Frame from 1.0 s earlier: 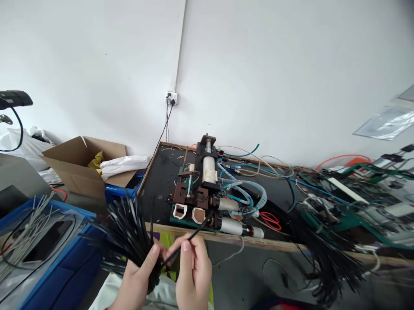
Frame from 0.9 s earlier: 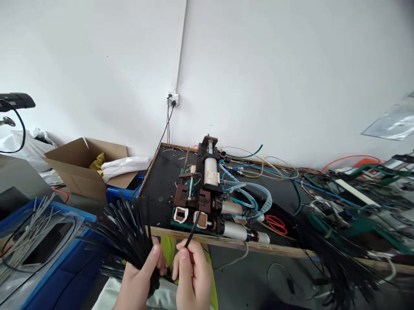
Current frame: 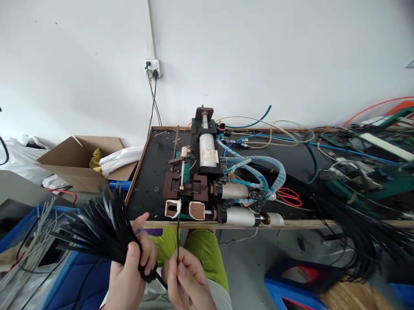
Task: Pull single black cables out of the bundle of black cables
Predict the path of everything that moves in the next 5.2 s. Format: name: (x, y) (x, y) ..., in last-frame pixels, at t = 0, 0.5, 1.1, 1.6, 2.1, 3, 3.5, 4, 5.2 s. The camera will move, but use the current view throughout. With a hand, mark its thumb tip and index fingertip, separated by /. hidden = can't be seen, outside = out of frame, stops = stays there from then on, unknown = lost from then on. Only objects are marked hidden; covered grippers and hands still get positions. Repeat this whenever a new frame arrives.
bundle of black cables: (111, 236) (114, 238) (121, 239) (122, 238) (124, 240) hidden hidden hidden (129, 242)
red-handled scissors: (287, 196) (287, 196) (287, 196) (287, 196) (287, 196) (287, 196) (288, 195) (322, 241) (200, 214)
single black cable: (178, 246) (184, 234) (185, 234) (184, 235) (185, 237) hidden hidden hidden (162, 260)
left hand: (136, 235)/(144, 218) (137, 242)/(144, 240) (135, 251)/(151, 235) (138, 247)/(151, 235) (138, 249)/(149, 235) unknown
right hand: (180, 261)/(169, 276) (187, 239)/(183, 252) (187, 236)/(183, 250) (187, 240)/(183, 253) (188, 242)/(184, 256) (211, 263)/(204, 268) (285, 193)/(292, 191) (311, 238)/(322, 227) (207, 224)/(205, 235)

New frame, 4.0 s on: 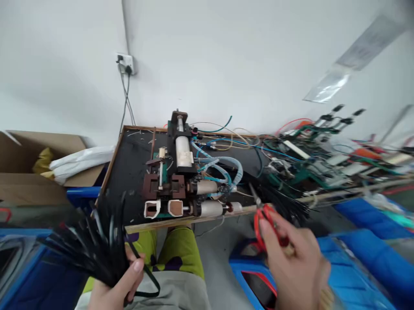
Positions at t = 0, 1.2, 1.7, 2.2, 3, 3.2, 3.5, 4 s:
bundle of black cables: hidden (103, 252) (103, 250) (89, 255) (85, 254) (91, 251) (90, 249) (92, 247)
red-handled scissors: (264, 217) (179, 210) (242, 189) stops
single black cable: hidden (141, 262) (149, 267) (147, 264) (162, 237) (162, 235) stops
right hand: (258, 215)/(264, 207) (186, 217)/(184, 228) (254, 181)/(249, 183) (146, 280)/(147, 304) (166, 242)/(160, 259) (166, 239)/(162, 256) (164, 238)/(161, 254) (164, 238)/(161, 251)

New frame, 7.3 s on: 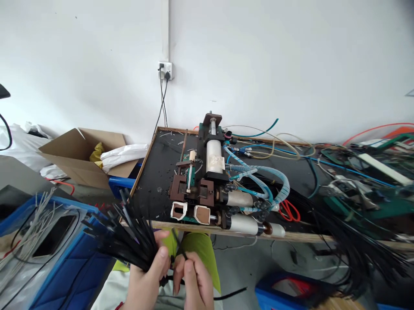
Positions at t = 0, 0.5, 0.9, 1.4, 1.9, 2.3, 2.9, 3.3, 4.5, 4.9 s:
bundle of black cables: (133, 244) (96, 258) (95, 255) (97, 255) (97, 254) (103, 250) (135, 257) (145, 260) (112, 239) (112, 234)
single black cable: (182, 251) (189, 227) (187, 224) (185, 222) (184, 223) (185, 224) (216, 279) (214, 306) hidden hidden
single black cable: hidden hidden hidden hidden hidden hidden hidden (178, 260) (184, 247) (187, 227)
left hand: (163, 244)/(163, 240) (134, 258)/(140, 256) (136, 254)/(142, 253) (136, 253)/(142, 252) (135, 252)/(142, 252) (134, 250)/(139, 252) (161, 264)/(164, 278) (182, 279)/(176, 291) (143, 238)/(148, 238) (144, 237)/(147, 242)
right hand: (189, 255)/(177, 275) (190, 232)/(185, 244) (189, 227)/(184, 239) (187, 225)/(181, 237) (187, 226)/(180, 236) (187, 225)/(179, 236) (206, 277)/(202, 297) (196, 276)/(194, 277) (188, 255)/(177, 273) (191, 231)/(185, 245)

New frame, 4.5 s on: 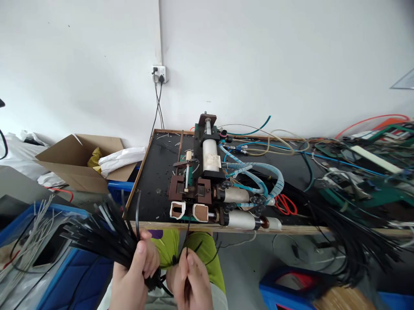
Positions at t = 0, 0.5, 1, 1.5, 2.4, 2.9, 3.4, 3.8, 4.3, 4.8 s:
bundle of black cables: (113, 241) (113, 236) (121, 239) (120, 238) (135, 250) (124, 251) (134, 240) (125, 234) (126, 229) (127, 231)
single black cable: (184, 245) (186, 226) (189, 224) (188, 224) hidden hidden hidden hidden hidden hidden
single black cable: hidden hidden hidden hidden (172, 244) (193, 252) (176, 259) (191, 245) (191, 225) (190, 223)
left hand: (143, 238)/(148, 238) (144, 237)/(147, 243) (151, 239)/(155, 243) (151, 238)/(156, 242) (166, 253)/(164, 255) (159, 252)/(166, 262) (169, 247)/(162, 243) (151, 230)/(154, 222) (149, 232)/(155, 226) (150, 233)/(154, 226)
right hand: (189, 253)/(178, 271) (190, 229)/(185, 243) (193, 223)/(190, 239) (191, 224)/(189, 239) unknown

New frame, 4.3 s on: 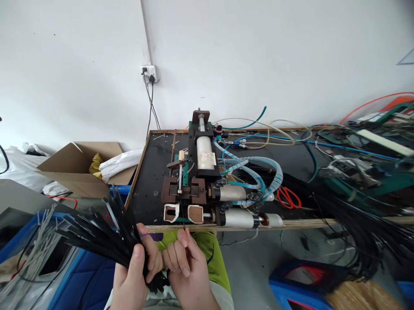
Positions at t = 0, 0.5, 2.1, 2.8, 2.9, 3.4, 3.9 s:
bundle of black cables: (115, 237) (117, 239) (135, 260) (123, 252) (124, 250) (117, 246) (115, 240)
single black cable: hidden hidden (169, 245) (165, 263) (162, 266) (166, 265) (187, 233)
left hand: (139, 239)/(147, 232) (141, 239)/(146, 232) (163, 268)/(163, 296) (153, 253)/(155, 248) (158, 252)/(156, 246) (154, 246)/(150, 246) (136, 245)/(142, 236)

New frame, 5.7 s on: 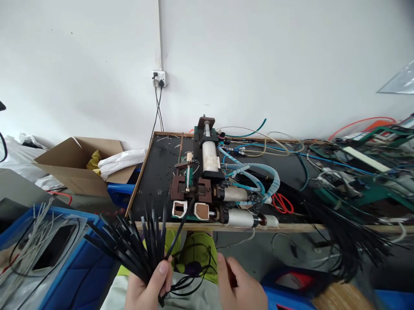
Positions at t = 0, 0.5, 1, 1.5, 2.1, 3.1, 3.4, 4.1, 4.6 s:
bundle of black cables: (139, 251) (133, 241) (138, 232) (132, 236) (134, 234) (135, 234) (137, 234) (148, 251) (150, 252)
single black cable: (177, 237) (214, 245) (178, 254) (188, 242) (193, 224) (189, 221) (187, 221) hidden hidden
single black cable: hidden hidden hidden hidden hidden hidden hidden (172, 241) (179, 249)
left hand: (164, 256)/(168, 270) (159, 242)/(167, 263) (168, 237)/(167, 244) (159, 237)/(159, 230) (160, 236)/(160, 237) (155, 235)/(160, 235) (157, 236)/(163, 257) (169, 260)/(169, 272) (173, 267)/(172, 261)
right hand: (213, 256)/(216, 278) (207, 250)/(199, 249) (181, 259)/(173, 261) (192, 244)/(184, 266) (195, 224)/(192, 236) (191, 220)/(188, 232) (190, 218)/(184, 230) (173, 262)/(174, 261) (173, 254)/(170, 264)

